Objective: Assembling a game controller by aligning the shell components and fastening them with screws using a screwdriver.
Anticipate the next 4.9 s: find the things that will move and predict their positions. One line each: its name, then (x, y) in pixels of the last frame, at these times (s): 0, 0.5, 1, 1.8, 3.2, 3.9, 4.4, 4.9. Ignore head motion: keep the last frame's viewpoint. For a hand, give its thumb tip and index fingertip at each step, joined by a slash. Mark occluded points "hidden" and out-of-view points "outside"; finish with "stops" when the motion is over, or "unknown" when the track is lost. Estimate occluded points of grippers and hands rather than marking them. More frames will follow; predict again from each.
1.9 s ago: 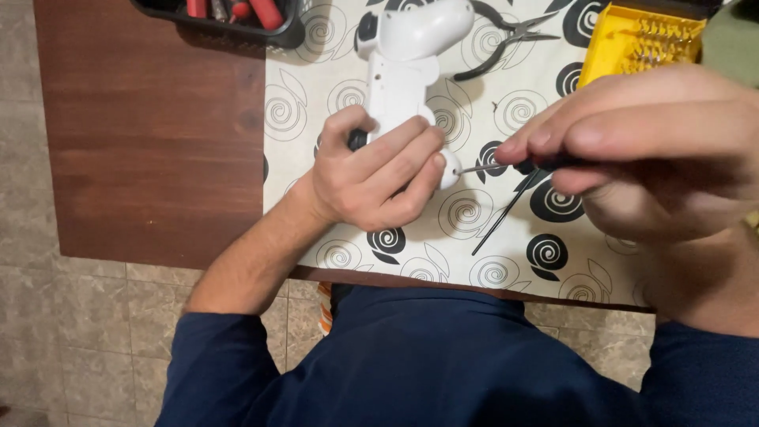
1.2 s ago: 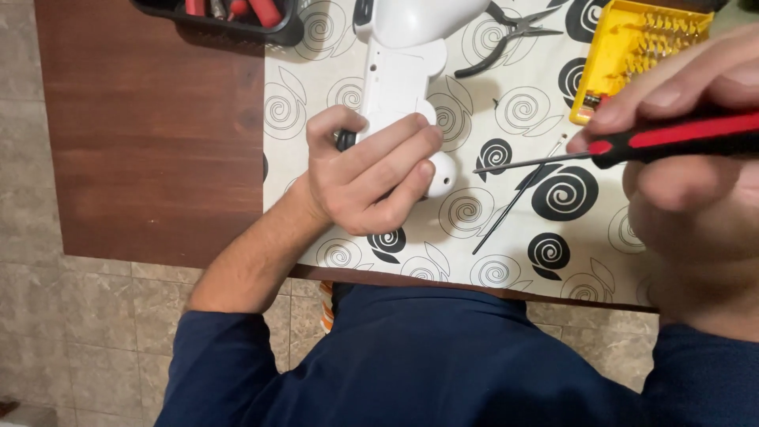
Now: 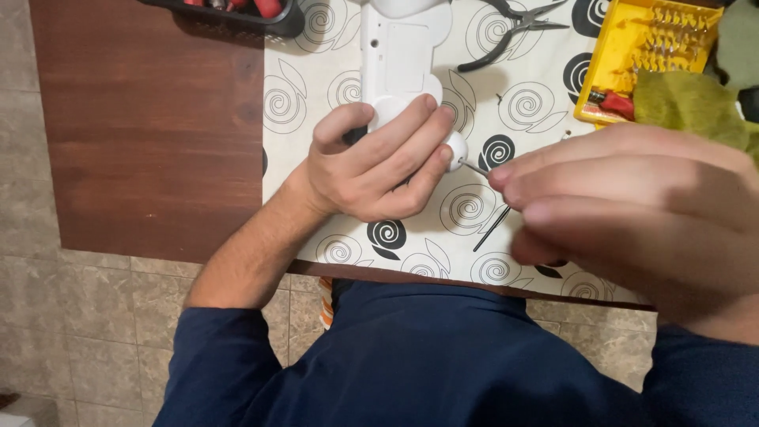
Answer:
white game controller: (401, 69) (408, 68) (406, 69) (424, 80) (465, 85) (448, 61) (432, 90) (418, 106)
red and black screwdriver: (489, 176) (491, 166) (525, 165) (588, 54) (606, 10) (593, 6) (535, 56) (524, 64)
left hand: (435, 156)/(441, 157) (438, 149)/(445, 151) (445, 140)/(444, 145) (439, 159)/(426, 111) (398, 104)/(378, 43) (369, 61)/(352, 7) (426, 150)/(413, 164) (422, 108)/(405, 38)
right hand: (505, 238)/(512, 209) (493, 220)/(510, 202) (556, 164)/(542, 123) (516, 59)/(544, 25) (545, 41)/(555, 5) (538, 8)/outside (506, 98)/(497, 55) (486, 109)/(482, 65)

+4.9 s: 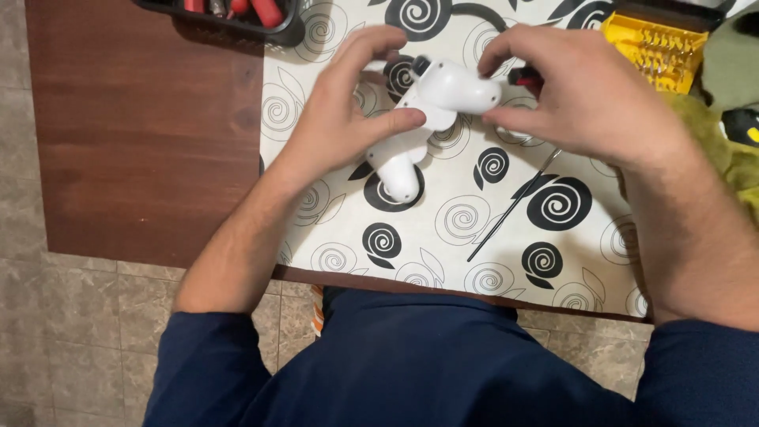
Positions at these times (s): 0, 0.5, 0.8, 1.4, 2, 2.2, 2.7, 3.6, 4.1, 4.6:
white game controller: (420, 116) (398, 161) (395, 172) (392, 174) (387, 166) (388, 167) (388, 164) (422, 175) (417, 175) (416, 176)
red and black screwdriver: (524, 78) (500, 112) (504, 104) (476, 146) (481, 164) stops
left hand: (425, 119)/(410, 50) (441, 151)/(448, 110) (428, 156)/(438, 118) (431, 144)/(446, 122) (422, 132)/(429, 111) (424, 133)/(430, 112) (426, 131)/(431, 115) (459, 128)/(467, 125) (449, 127)/(457, 119) (448, 129)/(455, 118)
right hand: (486, 121)/(483, 78) (456, 145)/(446, 104) (475, 121)/(466, 88) (458, 157)/(443, 133) (442, 130)/(450, 113) (486, 101)/(489, 87) (486, 111)/(486, 108) (500, 103)/(510, 111) (492, 94)/(493, 85) (486, 104)/(514, 73)

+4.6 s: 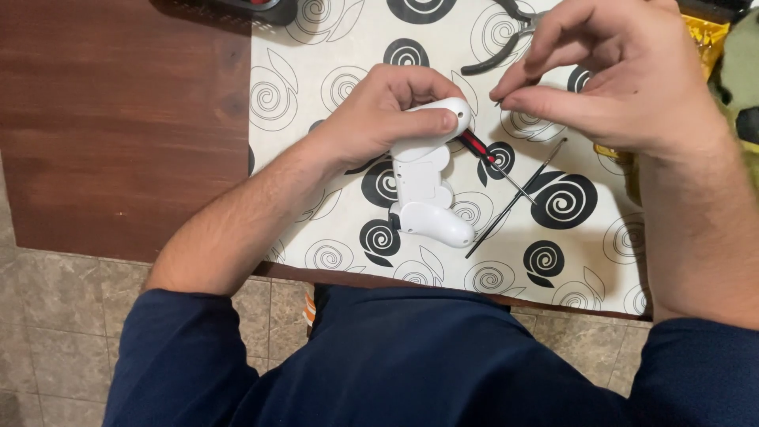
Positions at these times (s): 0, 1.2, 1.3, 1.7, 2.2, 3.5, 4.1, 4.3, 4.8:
red and black screwdriver: (489, 158) (489, 158) (489, 158) (481, 134) (555, 79) (519, 146) (492, 132) (483, 128) (459, 116)
tiny dark screw: (498, 102) (466, 104) hidden hidden hidden hidden hidden hidden hidden
left hand: (458, 124)/(465, 112) (459, 125)/(467, 116) (459, 125)/(467, 117) (457, 124)/(464, 116) (458, 125)/(466, 116) (462, 125)/(470, 112) (463, 124)/(472, 112) (459, 137)/(461, 121) (464, 135)/(458, 129)
right hand: (501, 98)/(534, 66) (472, 102)/(479, 98) (487, 106)/(495, 85) (476, 141)/(477, 131) (592, 64)/(589, 38) (519, 164)/(483, 108) (480, 131)/(471, 92) (442, 129)/(441, 91) (447, 138)/(458, 105)

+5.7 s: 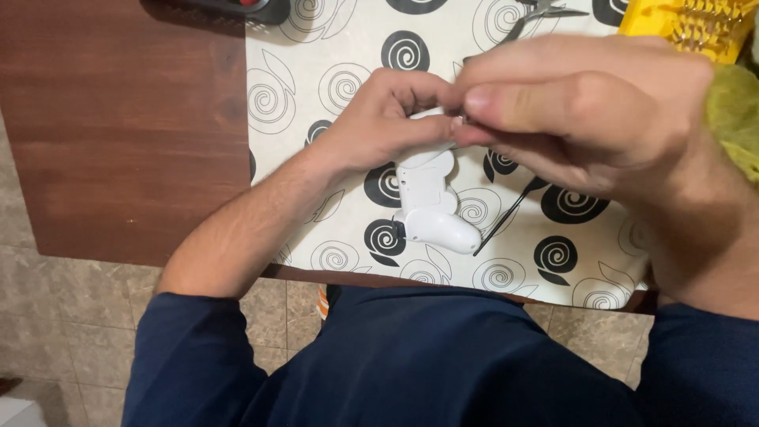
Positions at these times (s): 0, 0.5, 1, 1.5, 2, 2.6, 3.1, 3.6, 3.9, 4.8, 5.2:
white game controller: (427, 180) (426, 179) (426, 180) (423, 175) (423, 152) (415, 100) (408, 76) (415, 59) (407, 38) (432, 151) (436, 164)
red and black screwdriver: (467, 119) (469, 123) (522, 85) (559, 58) (526, 73) (502, 84) (503, 87) (502, 90) (506, 92) (575, 52) (516, 51)
left hand: (469, 130)/(478, 119) (461, 128)/(461, 123) (462, 126)/(469, 116) (458, 127)/(467, 112) (446, 112)/(458, 86) (479, 163)/(483, 156) (469, 147)/(473, 145) (461, 147)/(457, 138) (423, 86)/(413, 55) (433, 101)/(442, 68) (450, 109)/(460, 88)
right hand: (450, 131)/(471, 101) (452, 149)/(473, 115) (473, 134)/(451, 107) (539, 42)/(600, 41) outside/(544, 75) (492, 131)/(492, 113) (496, 130)/(496, 116) (493, 131)/(497, 116) (490, 129)/(499, 118) (604, 35)/(543, 31) (531, 51)/(537, 24)

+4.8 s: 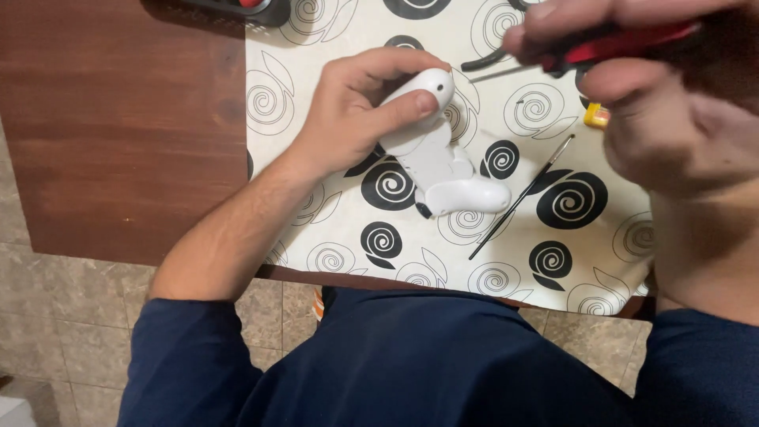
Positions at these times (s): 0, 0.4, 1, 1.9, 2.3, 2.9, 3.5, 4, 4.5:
white game controller: (432, 152) (435, 164) (431, 163) (431, 168) (431, 170) (434, 169) (431, 167) stops
red and black screwdriver: (575, 55) (517, 52) (498, 66) (482, 79) hidden hidden (455, 75) (458, 72) (468, 74)
left hand: (434, 101)/(443, 69) (450, 110)/(461, 90) (449, 107)/(459, 88) (450, 108)/(460, 97) (450, 111)/(456, 100) (449, 111)/(454, 101) (451, 104)/(462, 97) (453, 104)/(464, 91) (449, 103)/(458, 92)
right hand: (604, 38)/(544, 34) (532, 52)/(538, 26) (491, 78)/(507, 35) (460, 101)/(456, 53) (442, 113)/(431, 77) (443, 110)/(437, 79) (457, 53)/(434, 32) (455, 63)/(428, 31) (483, 60)/(444, 26)

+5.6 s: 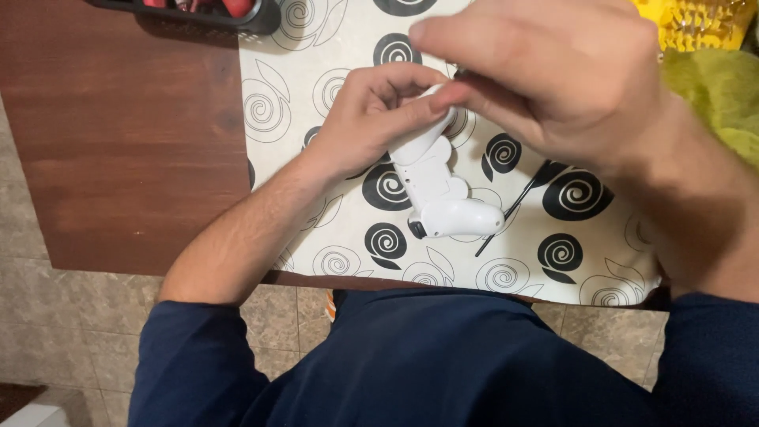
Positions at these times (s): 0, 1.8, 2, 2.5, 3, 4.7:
white game controller: (428, 168) (429, 163) (429, 163) (411, 171) (416, 100) (391, 41)
red and black screwdriver: hidden (517, 34) (505, 78) hidden hidden hidden
left hand: (448, 106)/(458, 94) (443, 111)/(452, 83) (440, 111)/(443, 75) (387, 54)/(433, 71) (316, 8)/(447, 45) (388, 65)/(384, 17)
right hand: (431, 92)/(428, 31) (477, 66)/(468, 37) (458, 132)/(437, 73) (446, 116)/(436, 67) (475, 19)/(477, 48) (542, 37)/(519, 16)

